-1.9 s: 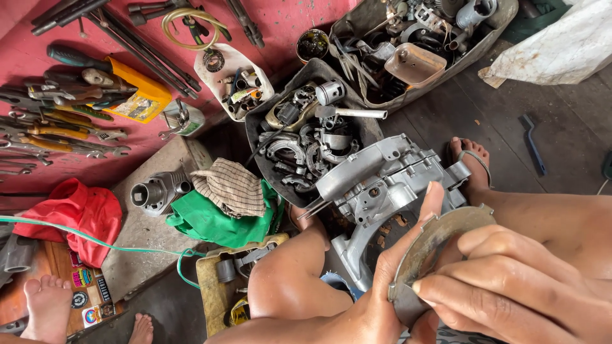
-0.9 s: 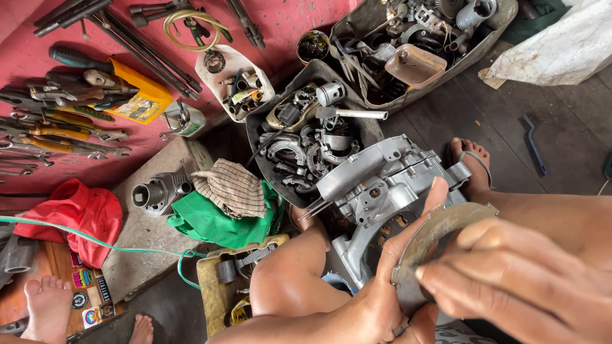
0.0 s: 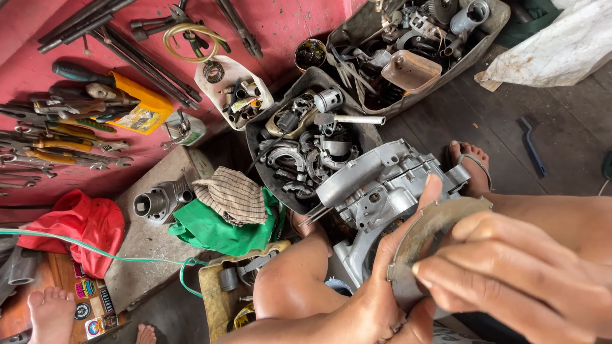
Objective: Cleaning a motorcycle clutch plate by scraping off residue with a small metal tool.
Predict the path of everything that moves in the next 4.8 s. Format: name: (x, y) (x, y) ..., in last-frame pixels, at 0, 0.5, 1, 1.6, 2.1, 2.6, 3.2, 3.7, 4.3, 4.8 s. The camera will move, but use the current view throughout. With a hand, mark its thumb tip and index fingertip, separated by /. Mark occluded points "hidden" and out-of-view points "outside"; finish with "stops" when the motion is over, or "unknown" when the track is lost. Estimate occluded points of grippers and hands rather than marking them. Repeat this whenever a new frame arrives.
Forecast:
ring-shaped metal clutch plate: (440, 253) (443, 254) (444, 256) (446, 260) (447, 255) (452, 254) (454, 259) (461, 261) (453, 257) (458, 257)
left hand: (449, 301)/(429, 216) (431, 233)/(453, 221) unknown
right hand: (434, 307)/(427, 270) (430, 295)/(421, 268) (426, 302)/(427, 272) (435, 326)/(419, 282) (433, 319)/(426, 274) (444, 317)/(429, 274) (455, 327)/(434, 284) (451, 323)/(436, 282) (452, 326)/(433, 284) (441, 309)/(437, 275)

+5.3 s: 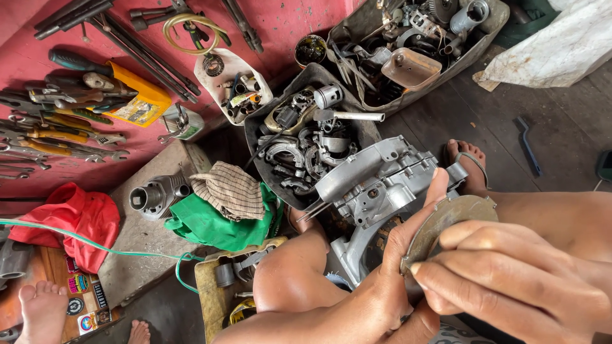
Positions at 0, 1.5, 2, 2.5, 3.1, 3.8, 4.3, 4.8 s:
ring-shaped metal clutch plate: (448, 248) (445, 241) (441, 234) (436, 218) (437, 218) (455, 235) (533, 319) outside
left hand: (434, 276)/(447, 187) (437, 289)/(430, 192) (428, 283)/(425, 179) (420, 275)/(420, 170) (421, 269)/(419, 168) (429, 290)/(442, 185) outside/(512, 262) outside
right hand: (446, 320)/(426, 282) (427, 295)/(426, 274) (423, 277)/(416, 252) (404, 257)/(415, 234) (411, 258)/(412, 243) (436, 272)/(431, 253) outside outside

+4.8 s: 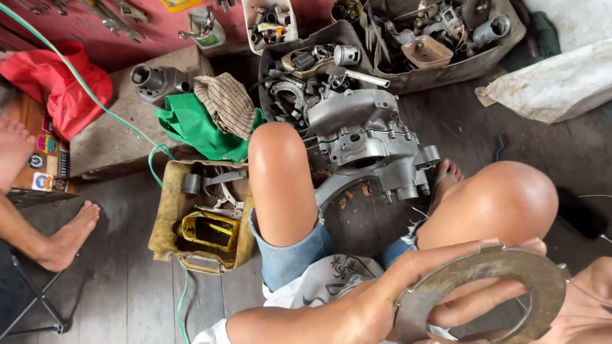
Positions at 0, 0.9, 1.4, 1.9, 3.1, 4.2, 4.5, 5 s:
ring-shaped metal clutch plate: (480, 304) (441, 194) (360, 157) (305, 131) (325, 164) (325, 168) (329, 168) (325, 165)
small thin metal scraper: hidden (517, 256) (573, 189) hidden hidden hidden hidden hidden
left hand: outside/(482, 259) (390, 166)/(437, 147) (293, 152)/(361, 119) (288, 153)/(314, 112) (331, 192)/(318, 134) (330, 190)/(315, 131) (332, 193)/(320, 134) (330, 188)/(315, 130)
right hand: outside (550, 244)/(537, 236) (586, 187)/(595, 165) unknown

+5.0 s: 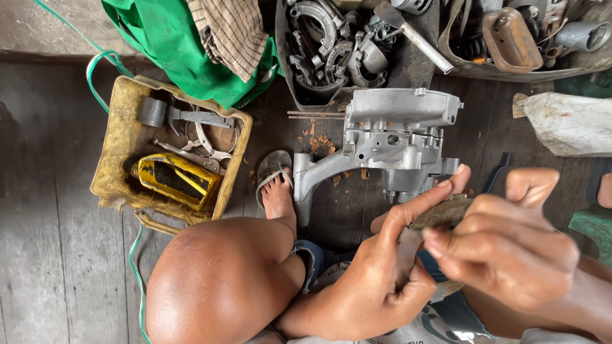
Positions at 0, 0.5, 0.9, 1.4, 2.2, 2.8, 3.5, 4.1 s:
ring-shaped metal clutch plate: (442, 245) (443, 247) (446, 250) (447, 251) (444, 245) (440, 246) (440, 248) (445, 258)
left hand: (429, 270)/(442, 186) (426, 272)/(444, 191) (422, 273)/(445, 194) (419, 271)/(447, 194) (427, 270)/(446, 190) (428, 273)/(443, 190) (428, 273)/(448, 189) (434, 291)/(464, 199)
right hand: (430, 248)/(432, 250) (423, 246)/(426, 256) (423, 245)/(431, 266) (425, 249)/(432, 256) (422, 256)/(424, 256) (413, 248)/(418, 261) (414, 253)/(415, 252) (422, 264)/(426, 262)

